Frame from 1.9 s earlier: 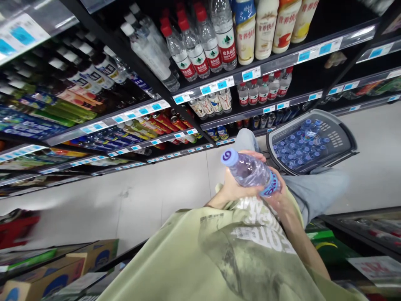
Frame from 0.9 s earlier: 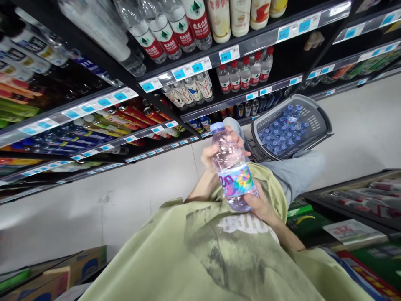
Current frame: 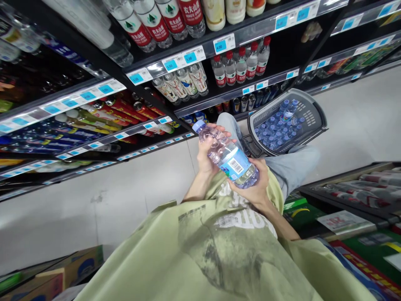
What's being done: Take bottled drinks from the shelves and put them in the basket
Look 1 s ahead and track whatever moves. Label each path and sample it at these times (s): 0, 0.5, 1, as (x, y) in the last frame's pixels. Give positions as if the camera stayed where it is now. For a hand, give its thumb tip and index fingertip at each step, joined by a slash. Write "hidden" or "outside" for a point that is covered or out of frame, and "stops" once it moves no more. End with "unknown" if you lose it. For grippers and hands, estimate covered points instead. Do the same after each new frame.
left hand: (211, 133)/(214, 125) (204, 134)/(210, 131) (200, 139)/(207, 133)

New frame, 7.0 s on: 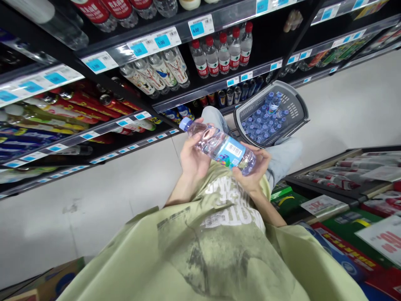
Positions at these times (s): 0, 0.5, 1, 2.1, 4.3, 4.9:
clear water bottle with blue cap and label: (219, 146) (210, 155) (205, 157) (203, 156) (225, 155) (230, 167)
left hand: (199, 131)/(202, 122) (188, 137)/(191, 129) (183, 147)/(183, 133) (185, 149)/(182, 135) (234, 154)/(231, 129) (249, 149)/(247, 124)
right hand: (228, 170)/(253, 156) (218, 180)/(233, 173) (214, 185)/(228, 176) (216, 179)/(228, 171) (234, 148)/(223, 161) (214, 171)/(209, 193)

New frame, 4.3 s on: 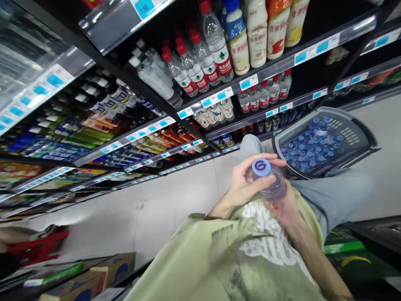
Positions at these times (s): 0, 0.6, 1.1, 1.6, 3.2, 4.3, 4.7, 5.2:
clear water bottle with blue cap and label: (268, 180) (273, 193) (269, 190) (264, 186) (266, 186) (265, 183) (265, 182) (269, 185)
left hand: (280, 181)/(276, 159) (295, 178)/(292, 155) (278, 158)/(270, 149) (268, 152)/(263, 147) (264, 152)/(258, 149) (263, 151)/(257, 155) (254, 145)/(257, 153) (251, 150)/(258, 148)
right hand: (277, 174)/(265, 185) (256, 193)/(249, 215) unknown

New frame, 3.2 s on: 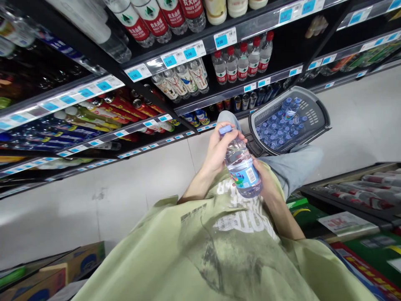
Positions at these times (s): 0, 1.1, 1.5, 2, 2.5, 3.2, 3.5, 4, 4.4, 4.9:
clear water bottle with blue cap and label: (240, 165) (239, 162) (239, 161) (243, 163) (254, 163) (247, 172) stops
left hand: (240, 128)/(233, 126) (238, 127)/(232, 132) (228, 120)/(232, 130) (225, 125)/(233, 124) (235, 130)/(244, 120) (247, 151)/(242, 133) (248, 153)/(242, 136) (242, 154)/(240, 139) (248, 157)/(246, 140) (242, 159)/(248, 142)
right hand: (249, 159)/(239, 159) (239, 175)/(240, 162) (241, 172)/(237, 160) (256, 165)/(233, 170) (239, 172)/(218, 181) (264, 179)/(232, 193) (266, 182)/(231, 194) (270, 181)/(233, 189) (270, 182)/(233, 189) (269, 180)/(231, 185)

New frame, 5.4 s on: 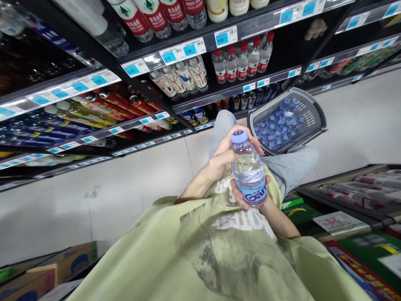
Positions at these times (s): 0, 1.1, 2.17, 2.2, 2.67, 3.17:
clear water bottle with blue cap and label: (248, 171) (240, 166) (269, 151) (269, 151) (255, 150) (271, 147)
left hand: (243, 156)/(246, 140) (256, 150)/(249, 141) (254, 161)/(258, 143) (253, 160)/(258, 142) (245, 152)/(249, 142) (235, 118)/(225, 109)
right hand: (264, 176)/(230, 185) (240, 190)/(224, 176) (267, 152)/(272, 142) (268, 150)/(273, 142) (268, 146)/(266, 150) (283, 144)/(283, 152)

